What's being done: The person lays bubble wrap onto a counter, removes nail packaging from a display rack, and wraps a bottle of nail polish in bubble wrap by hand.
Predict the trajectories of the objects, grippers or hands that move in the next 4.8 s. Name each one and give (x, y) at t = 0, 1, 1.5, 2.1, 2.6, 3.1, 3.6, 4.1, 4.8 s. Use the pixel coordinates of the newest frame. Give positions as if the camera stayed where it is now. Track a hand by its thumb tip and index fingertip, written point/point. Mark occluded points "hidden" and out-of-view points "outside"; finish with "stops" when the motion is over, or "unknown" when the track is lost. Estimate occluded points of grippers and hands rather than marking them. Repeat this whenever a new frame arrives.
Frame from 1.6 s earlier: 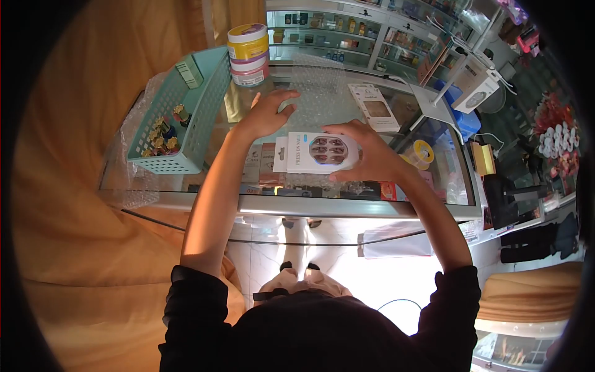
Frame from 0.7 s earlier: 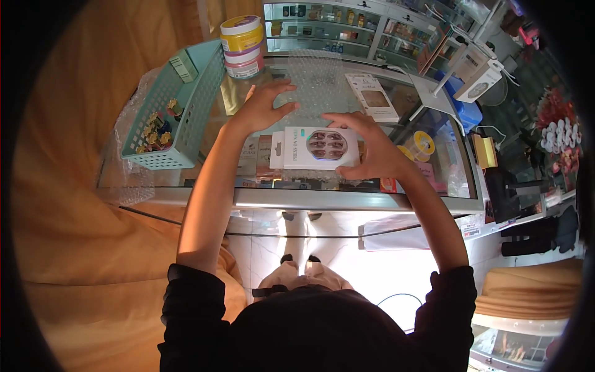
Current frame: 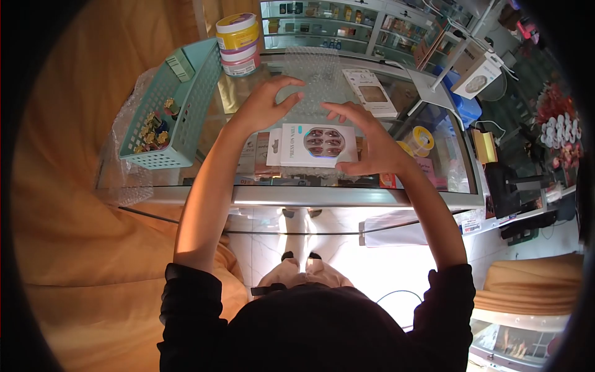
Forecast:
white press-on nail boxes: (314, 146) (315, 145) (370, 83) (367, 85) (375, 90) stops
left hand: (302, 98)/(302, 83) (301, 106)/(306, 96) (308, 99)/(309, 88) (312, 108)/(311, 97) (281, 104)/(283, 91) (160, 118)/(163, 108) (127, 112)/(130, 104) stops
right hand: (341, 164)/(323, 108) (333, 171)/(326, 128) (365, 99)/(388, 80) (358, 98)/(389, 81) (291, 98)/(295, 87) (189, 109)/(192, 108) (154, 140)/(148, 133) (152, 128)/(151, 127) (143, 126)/(142, 121)

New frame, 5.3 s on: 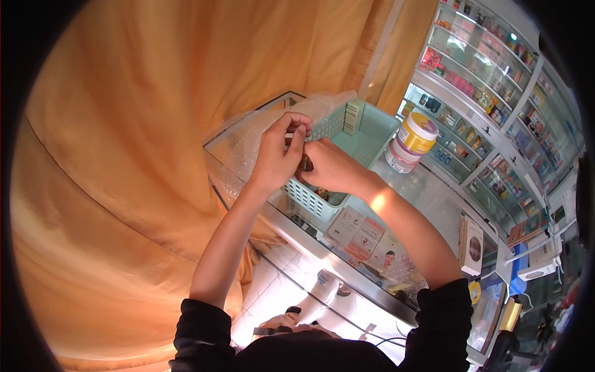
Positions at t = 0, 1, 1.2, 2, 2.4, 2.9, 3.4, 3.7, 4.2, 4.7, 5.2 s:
blue nail polish bottle with gold cap: hidden hidden (324, 155) (410, 186) (451, 230) (436, 270) (427, 269) (433, 268) (427, 271) stops
clear bubble wrap strip: (409, 256) (409, 256) (409, 256) (409, 256) (409, 256) (409, 256) (409, 256) (409, 256) (409, 256) (409, 256) (431, 241)
left hand: (301, 127)/(307, 122) (299, 127)/(306, 122) (314, 129)/(318, 125) (411, 191)/(410, 185) (451, 231)/(448, 227) (423, 238)/(433, 221) unknown
right hand: (299, 174)/(301, 164) (311, 168)/(310, 158) (331, 145)/(338, 135) (413, 171)/(419, 165) (442, 245)/(453, 228) (432, 282)/(439, 267) (423, 281)/(429, 268) (427, 279)/(436, 266) (423, 282)/(431, 268) (419, 292)/(426, 286) (422, 293)/(426, 288)

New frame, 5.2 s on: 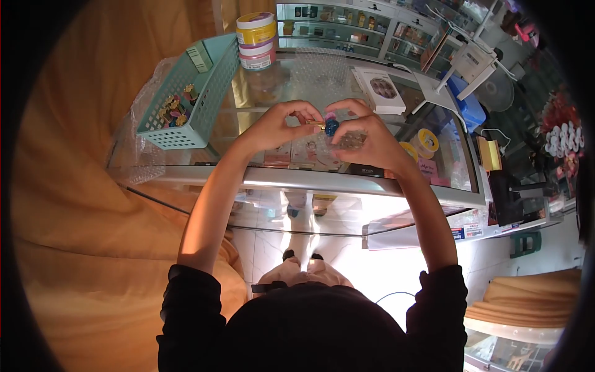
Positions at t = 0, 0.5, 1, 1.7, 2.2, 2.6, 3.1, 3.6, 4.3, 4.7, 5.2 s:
blue nail polish bottle with gold cap: (327, 126) (328, 126) (329, 127) (325, 122) (328, 115) (326, 112) (331, 119) (328, 120) (325, 115) (327, 119) (326, 114)
clear bubble wrap strip: (322, 102) (322, 92) (321, 91) (320, 84) stops
left hand: (318, 132)/(321, 123) (320, 130)/(322, 123) (320, 133)/(317, 126) (322, 114)/(317, 116) (314, 89)/(313, 83) (318, 123)/(318, 107) (321, 117)/(317, 109) (296, 90)/(287, 89) (308, 90)/(313, 106) (309, 89)/(315, 104) (307, 87)/(314, 100)
right hand: (339, 152)/(337, 145) (336, 144)/(334, 138) (331, 138)/(334, 125) (341, 126)/(334, 115) (334, 123)/(327, 108) (333, 119)/(333, 109) (333, 129)/(333, 114) (333, 131)/(331, 115) (333, 121)/(330, 112) (333, 129)/(332, 114) (331, 120)/(331, 113)

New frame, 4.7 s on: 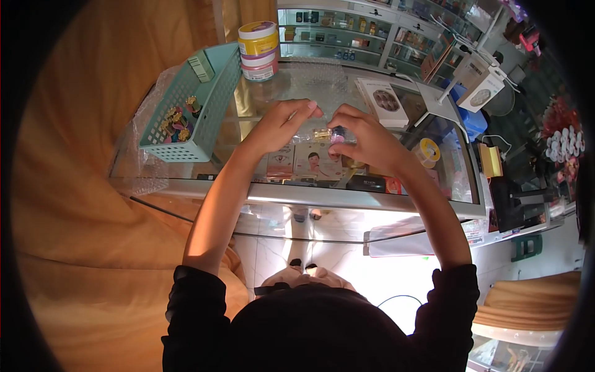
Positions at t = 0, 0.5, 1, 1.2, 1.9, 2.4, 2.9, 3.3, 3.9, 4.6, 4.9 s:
blue nail polish bottle with gold cap: (330, 135) (329, 129) (329, 136) (328, 136) (328, 127) (332, 122) (333, 121) (332, 119) (330, 109) (332, 119) (330, 113)
left hand: (312, 104)/(318, 118) (310, 102)/(317, 114) (315, 84)/(325, 95) (318, 85)/(321, 102) (311, 84)/(321, 100) (308, 83)/(322, 101) (306, 78)/(321, 99) (308, 79)/(324, 97) (322, 113)/(322, 108) (314, 86)/(324, 104) (307, 80)/(323, 100)
right hand: (336, 144)/(335, 129) (334, 135)/(334, 128) (331, 140)/(332, 135) (330, 141)/(330, 134) (331, 122)/(333, 122) (338, 136)/(337, 119) (337, 134)/(335, 116) (335, 127)/(333, 113) (335, 113)/(335, 103) (334, 129)/(333, 115) (335, 121)/(334, 110)

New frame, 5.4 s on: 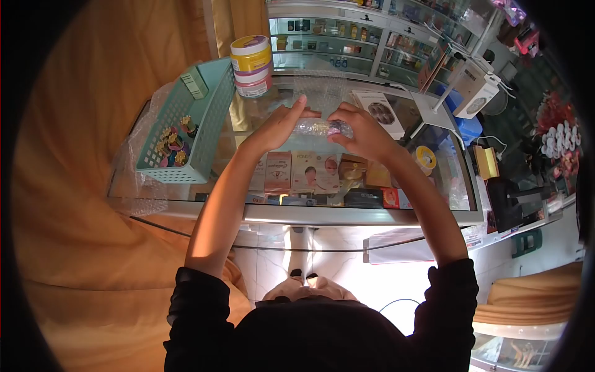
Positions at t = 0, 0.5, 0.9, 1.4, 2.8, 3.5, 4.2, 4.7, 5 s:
blue nail polish bottle with gold cap: (327, 128) (328, 134) (330, 133) (331, 133) (329, 129) (330, 133) (331, 138) (325, 143) (323, 142)
right hand: (333, 138)/(332, 124) (335, 141)/(332, 130) (334, 142)/(336, 128) (334, 142)/(333, 130) (330, 142)/(329, 122) (337, 144)/(335, 126) (334, 146)/(331, 130) (327, 150)/(325, 138) (324, 146)/(324, 134)

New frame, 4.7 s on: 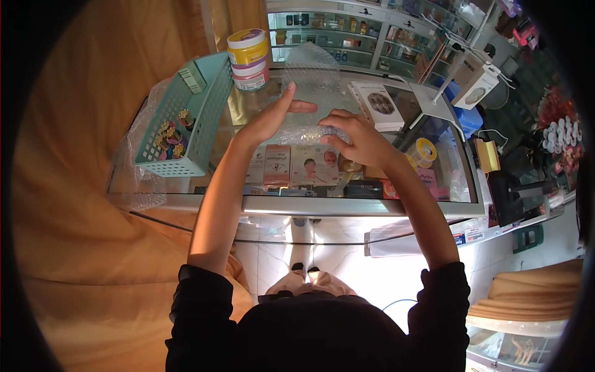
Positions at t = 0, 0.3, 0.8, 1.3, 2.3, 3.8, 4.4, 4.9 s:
blue nail polish bottle with gold cap: (323, 134) (320, 132) (320, 128) (322, 131) (325, 134) (326, 127) (324, 122) (329, 133)
left hand: (291, 83)/(314, 107) (292, 84)/(315, 109) (293, 85)/(316, 110) (313, 102)/(319, 118) (297, 84)/(334, 104) (307, 82)/(322, 113) (306, 81)/(321, 111) (308, 87)/(326, 107)
right hand: (325, 141)/(323, 128) (321, 136)/(322, 125) (322, 138)/(324, 120) (323, 142)/(325, 124) (328, 138)/(335, 131) (329, 134)/(328, 120) (328, 129)/(329, 115) (331, 145)/(328, 127)

